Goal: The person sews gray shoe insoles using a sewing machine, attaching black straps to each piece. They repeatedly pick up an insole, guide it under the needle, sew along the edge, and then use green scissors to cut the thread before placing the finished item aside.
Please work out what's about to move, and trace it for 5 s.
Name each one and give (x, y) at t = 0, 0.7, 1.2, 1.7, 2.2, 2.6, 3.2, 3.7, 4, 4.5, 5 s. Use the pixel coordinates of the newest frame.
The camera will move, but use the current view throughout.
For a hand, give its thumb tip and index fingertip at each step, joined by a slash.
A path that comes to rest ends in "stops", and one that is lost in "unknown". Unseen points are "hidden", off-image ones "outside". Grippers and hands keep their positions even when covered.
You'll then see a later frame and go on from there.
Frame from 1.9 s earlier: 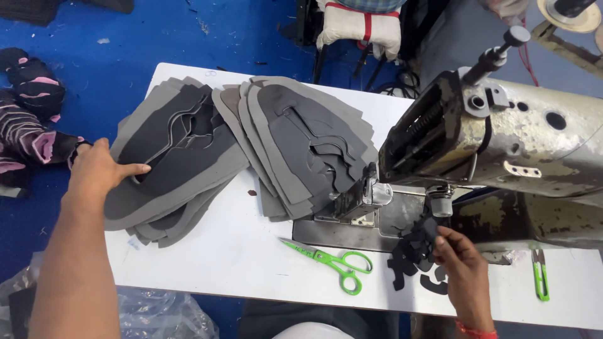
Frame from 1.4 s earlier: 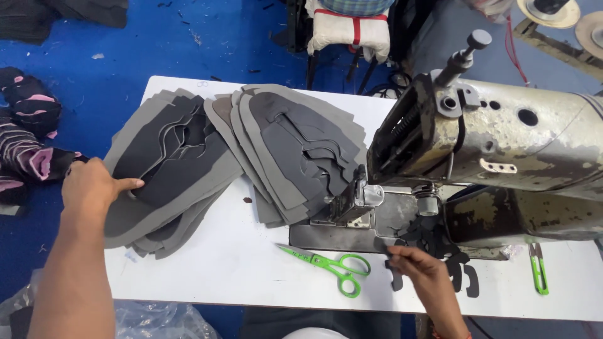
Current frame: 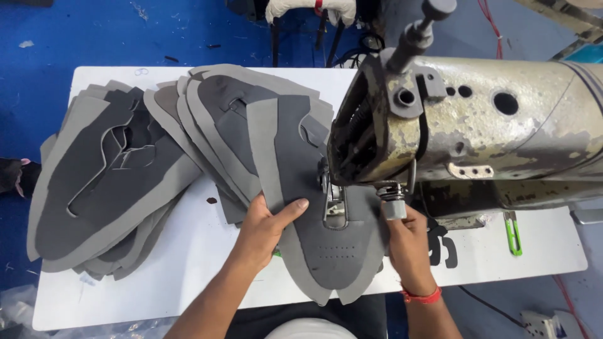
gray shoe piece with light border: (320, 200) (309, 197) (312, 197) (314, 197) (315, 196) (313, 196) (314, 197) (312, 182) (316, 181) stops
small curved black strap: hidden (331, 231) (334, 226) (336, 226) (335, 224) (334, 224) (334, 225) (331, 198) (334, 194) (328, 197) hidden
left hand: (305, 203)/(303, 187) (304, 222)/(309, 214) (319, 229)/(320, 214) (322, 229)/(323, 217) (317, 227)/(317, 215) (316, 228)/(315, 215) (316, 227)/(313, 211) (316, 196)/(311, 177) (318, 191)/(313, 174) (314, 200)/(280, 168) (312, 195)/(286, 154)
right hand: (386, 205)/(381, 210) (345, 236)/(345, 220) (364, 223)/(372, 217) (353, 231)/(361, 222) (354, 227)/(361, 220) (353, 227)/(359, 219) (352, 230)/(360, 224) (351, 203)/(359, 199) (354, 199)/(361, 197) (341, 202)/(341, 186) (339, 207)/(339, 196)

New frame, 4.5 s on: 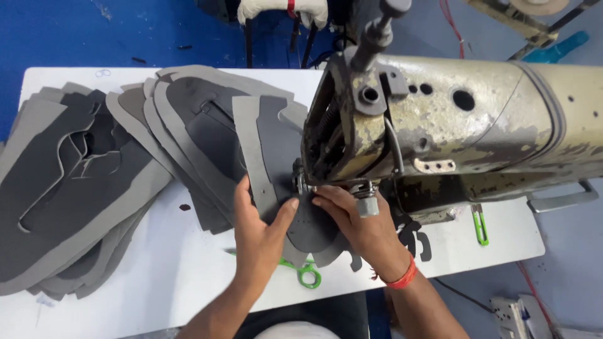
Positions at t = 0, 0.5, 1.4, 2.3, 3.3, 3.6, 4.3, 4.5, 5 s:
gray shoe piece with light border: (293, 181) (297, 181) (308, 189) (311, 191) (297, 206) (304, 181) (304, 177) (305, 181) (274, 199)
left hand: (294, 201)/(259, 171) (292, 196)/(264, 156) (292, 161)/(286, 139) (300, 203)/(295, 193) (290, 182)/(284, 163) (293, 197)/(292, 189) (294, 189)/(296, 187) (267, 173)/(266, 169) (291, 332)/(283, 333)
right hand: (320, 203)/(320, 186) (318, 207)/(319, 196) (313, 201)/(329, 182) (323, 204)/(317, 188) (320, 212)/(315, 189) (348, 199)/(341, 192) (328, 220)/(314, 200) (329, 223)/(316, 200) (316, 231)/(321, 198)

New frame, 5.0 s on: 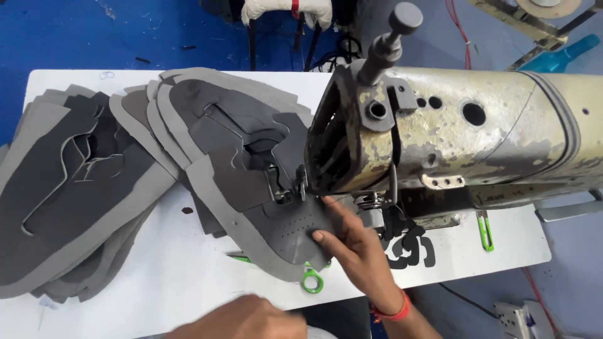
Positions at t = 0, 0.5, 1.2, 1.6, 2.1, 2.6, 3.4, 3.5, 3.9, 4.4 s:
left hand: outside (286, 205)/(289, 202) (297, 214)/(291, 205) (296, 210)/(290, 201) (297, 209)/(293, 203) (296, 213)/(290, 205) (295, 216)/(289, 204) (295, 216)/(290, 205) (301, 213)/(292, 203) (300, 205)/(285, 203)
right hand: (318, 238)/(324, 205) (305, 242)/(320, 195) (332, 199)/(331, 197) (336, 199)/(339, 205) (336, 196)/(335, 200) (335, 202)/(335, 205) (332, 215)/(328, 198) (333, 215)/(329, 197) (338, 190)/(339, 191) (342, 193)/(348, 188)

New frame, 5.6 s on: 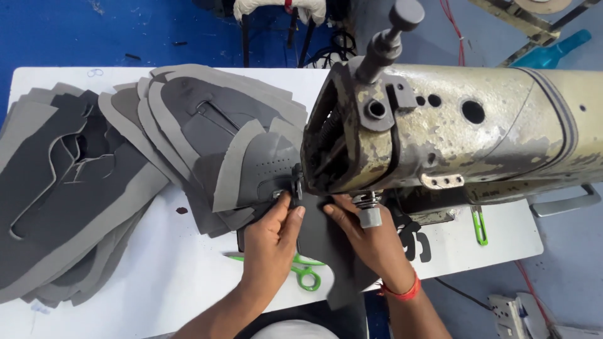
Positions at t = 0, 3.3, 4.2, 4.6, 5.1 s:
gray shoe piece with light border: (297, 207) (236, 222) (225, 241) (223, 233) (204, 154)
green-handled scissors: (295, 266) (295, 266) (325, 296) (254, 299) (295, 270)
left hand: (302, 212)/(297, 193) (216, 181)/(193, 166) (210, 207)/(206, 198) (194, 190)/(194, 183) (137, 172)/(119, 151)
right hand: (328, 213)/(332, 201) (469, 309)/(457, 290) (322, 327)/(330, 303) (276, 319)/(287, 296) (369, 240)/(369, 230)

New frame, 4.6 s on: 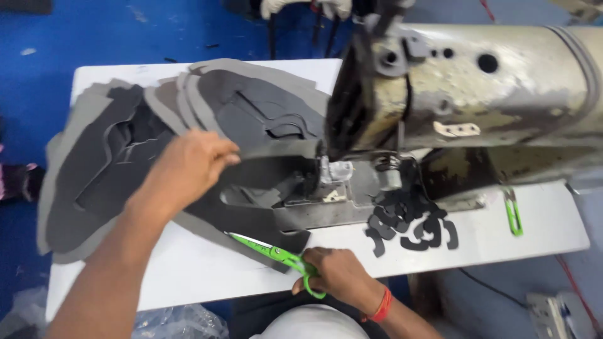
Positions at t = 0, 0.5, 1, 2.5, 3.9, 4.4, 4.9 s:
gray shoe piece with light border: (254, 196) (237, 121) stops
gray shoe piece with light border: (108, 169) (108, 169) (121, 161) (322, 211) (317, 176) stops
green-handled scissors: (281, 256) (318, 233) stops
left hand: (232, 150)/(231, 145) (185, 129)/(172, 107) (85, 188)/(63, 187) (296, 225)/(301, 211) (314, 202)/(316, 188) (325, 211)/(325, 200) (327, 213)/(326, 200)
right hand: (300, 283)/(311, 263) (393, 217)/(393, 208) (420, 202)/(423, 197) (378, 213)/(375, 206) (355, 217)/(353, 200) (382, 201)/(390, 186) (362, 210)/(371, 199)

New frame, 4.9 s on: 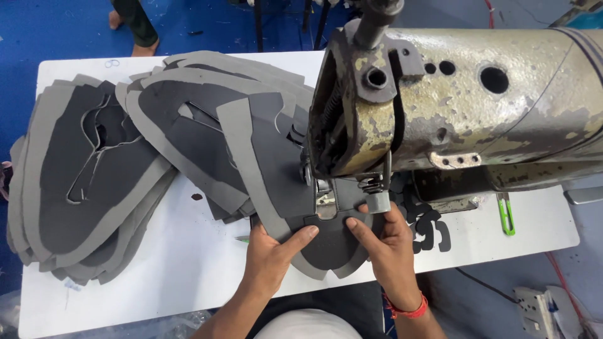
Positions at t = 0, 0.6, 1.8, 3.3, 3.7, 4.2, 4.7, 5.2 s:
gray shoe piece with light border: (300, 193) (301, 191) (298, 176) (308, 178) (305, 182) (316, 187) (317, 186) (319, 201)
small curved black strap: (327, 223) (327, 222) (320, 190) hidden hidden hidden hidden hidden
left hand: (313, 230)/(311, 214) (309, 227)/(309, 211) (301, 187)/(295, 167) (302, 194)/(266, 145) (305, 177)/(313, 120) (293, 152)/(291, 129) (314, 209)/(315, 202) (305, 193)/(293, 173)
right hand: (351, 223)/(361, 210) (349, 223)/(361, 207) (341, 193)/(340, 193) (332, 200)/(331, 185) (325, 202)/(332, 192) (338, 202)/(328, 185) (333, 205)/(328, 191) (330, 206)/(328, 188)

